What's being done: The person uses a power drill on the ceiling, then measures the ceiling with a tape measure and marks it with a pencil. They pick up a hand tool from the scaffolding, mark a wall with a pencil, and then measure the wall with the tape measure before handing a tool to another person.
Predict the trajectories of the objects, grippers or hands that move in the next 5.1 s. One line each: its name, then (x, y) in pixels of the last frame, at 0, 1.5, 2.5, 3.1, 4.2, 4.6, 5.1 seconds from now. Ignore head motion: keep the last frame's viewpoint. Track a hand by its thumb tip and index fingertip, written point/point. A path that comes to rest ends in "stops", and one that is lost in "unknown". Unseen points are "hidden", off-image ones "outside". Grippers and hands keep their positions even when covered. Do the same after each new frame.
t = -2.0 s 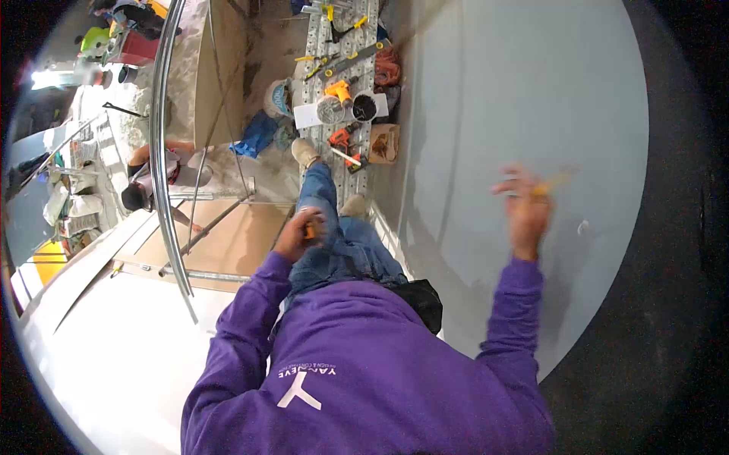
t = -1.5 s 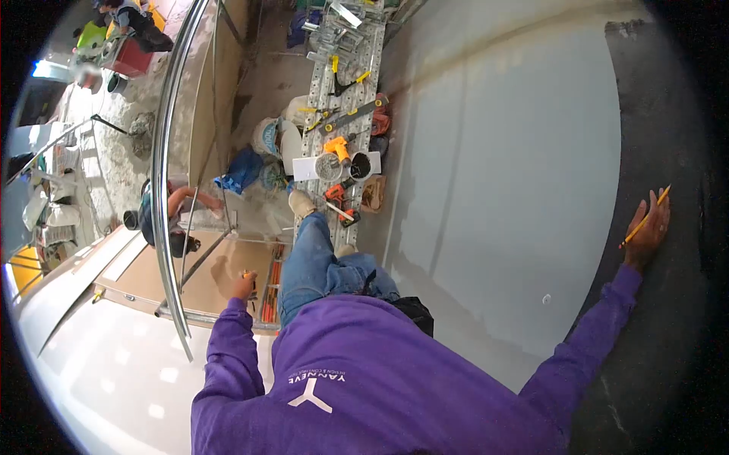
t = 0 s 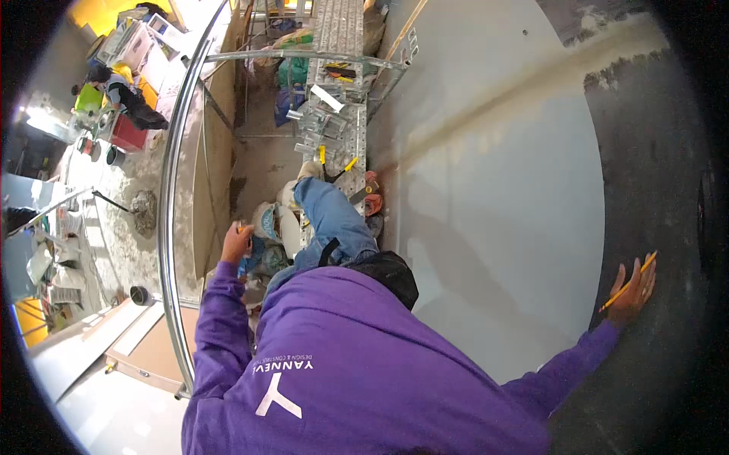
yellow pencil: (629, 282) (597, 91) (600, 93) outside outside outside outside
orange and black tape measure with yellow blade: (243, 229) (276, 59) (237, 36) hidden outside outside outside
left hand: (251, 224)/(246, 229) (279, 64)/(279, 65) (245, 36)/(240, 40) outside outside outside outside
right hand: (629, 264)/(641, 257) (590, 82)/(604, 80) (597, 85)/(608, 86) outside outside outside outside

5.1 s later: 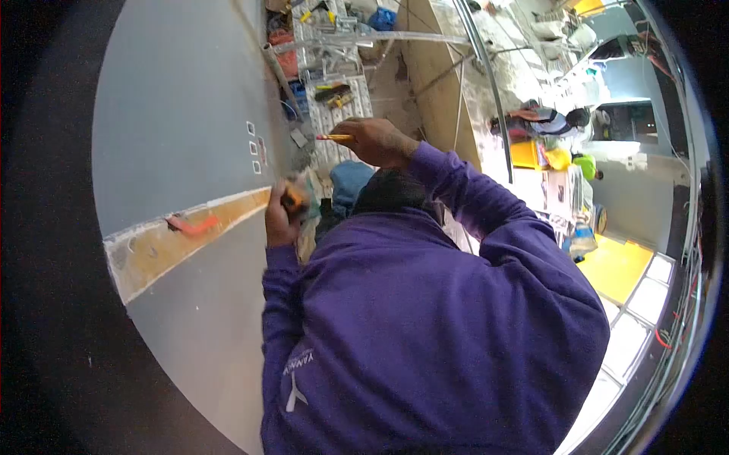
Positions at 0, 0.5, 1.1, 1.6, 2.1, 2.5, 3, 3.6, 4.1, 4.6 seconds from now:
yellow pencil: (338, 138) (388, 126) (419, 98) (424, 90) (429, 91) (424, 99) (409, 80) (426, 83) (381, 95) (378, 88)
orange and black tape measure with yellow blade: (294, 200) (387, 135) (421, 106) (426, 99) (425, 102) (416, 102) (405, 89) (421, 101) hidden hidden
left hand: (279, 183)/(293, 177) (377, 180)/(373, 179) (387, 127)/(378, 123) (326, 148)/(322, 146) (384, 98)/(382, 99) (387, 114)/(388, 114) (392, 96)/(388, 94) (398, 75)/(392, 81) (326, 92)/(328, 97) (318, 86)/(322, 93)
right hand: (341, 148)/(334, 135) (382, 149)/(382, 146) (419, 115)/(420, 116) (424, 104)/(417, 106) (417, 104)/(416, 107) (417, 95)/(414, 105) (407, 76)/(411, 88) (422, 82)/(425, 88) (383, 97)/(384, 93) (380, 90)/(381, 87)

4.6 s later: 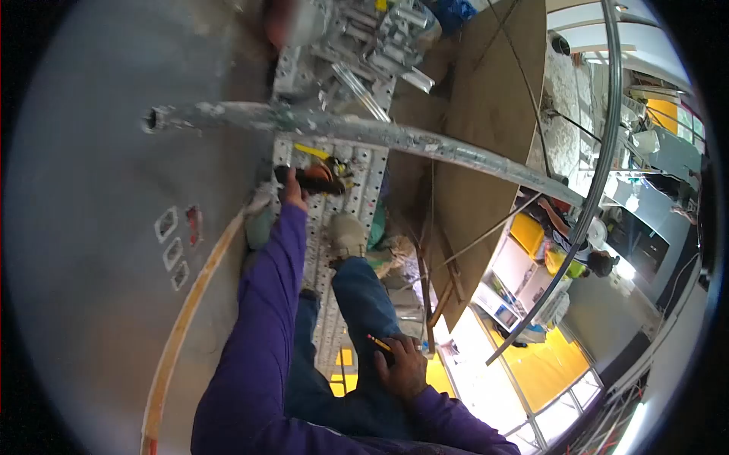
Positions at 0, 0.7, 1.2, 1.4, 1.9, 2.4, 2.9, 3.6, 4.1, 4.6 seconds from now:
yellow pencil: (382, 344) (489, 386) (485, 399) (484, 403) (474, 399) (471, 402) (500, 383) (492, 393) (501, 396) (513, 396)
right hand: (382, 355)/(388, 342) (480, 404)/(485, 391) (482, 416)/(477, 412) (475, 411)/(468, 408) (463, 408)/(456, 407) (457, 412)/(451, 412) (489, 394)/(485, 388) (482, 403)/(474, 398) (494, 403)/(482, 402) (500, 406)/(492, 404)

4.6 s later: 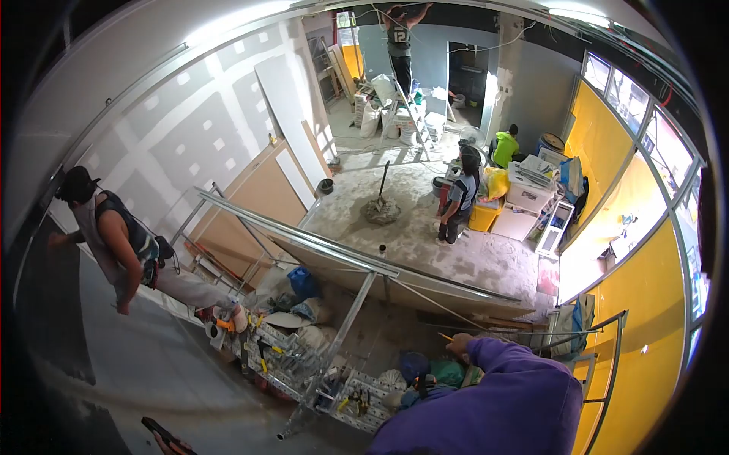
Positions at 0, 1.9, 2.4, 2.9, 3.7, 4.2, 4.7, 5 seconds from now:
yellow pencil: (448, 337) hidden hidden hidden (407, 397) outside hidden hidden

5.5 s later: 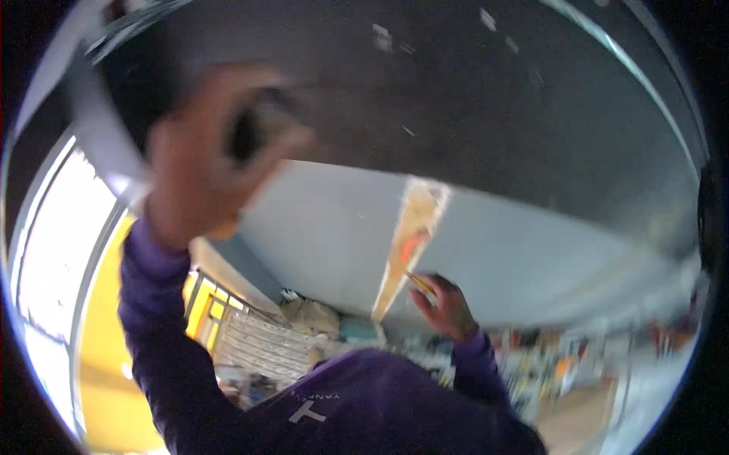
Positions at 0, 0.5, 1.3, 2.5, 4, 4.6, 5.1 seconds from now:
yellow pencil: (421, 284) (377, 372) hidden (184, 258) (85, 379) hidden hidden
orange and black tape measure with yellow blade: hidden hidden hidden (190, 344) (78, 346) hidden hidden
black chalk line reel with orange wheel: (253, 136) (212, 184) (184, 222) (201, 286) (117, 179) (105, 112) (105, 108)
left hand: (289, 139)/(272, 82) (218, 178)/(214, 161) (215, 169)/(208, 172) (219, 283)/(234, 270) (123, 159)/(135, 158) (80, 72)/(90, 61) (72, 74)/(89, 63)
right hand: (413, 292)/(417, 278) (365, 369)/(371, 374) (368, 369)/(374, 365) (190, 284)/(202, 286) (82, 368)/(66, 361) unknown

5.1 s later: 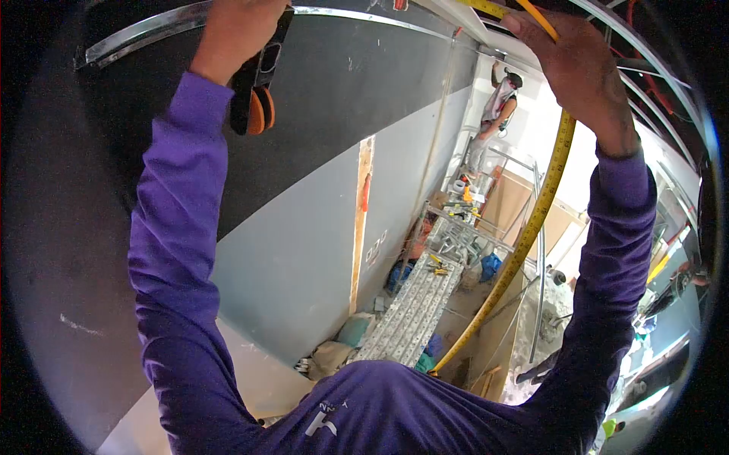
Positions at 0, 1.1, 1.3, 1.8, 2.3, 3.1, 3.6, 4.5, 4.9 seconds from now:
yellow pencil: (538, 18) outside outside (554, 1) (550, 3) (546, 4) (547, 2) (550, 3) (554, 7)
orange and black tape measure with yellow blade: (567, 123) outside outside outside outside (455, 1) (455, 3) stops
right hand: (513, 18)/(529, 30) (504, 8)/(528, 21) (501, 11)/(523, 21) (512, 16)/(521, 22) (506, 17)/(519, 22) (499, 13)/(516, 22) (502, 15)/(516, 19) (506, 18)/(520, 21) (509, 18)/(525, 24)

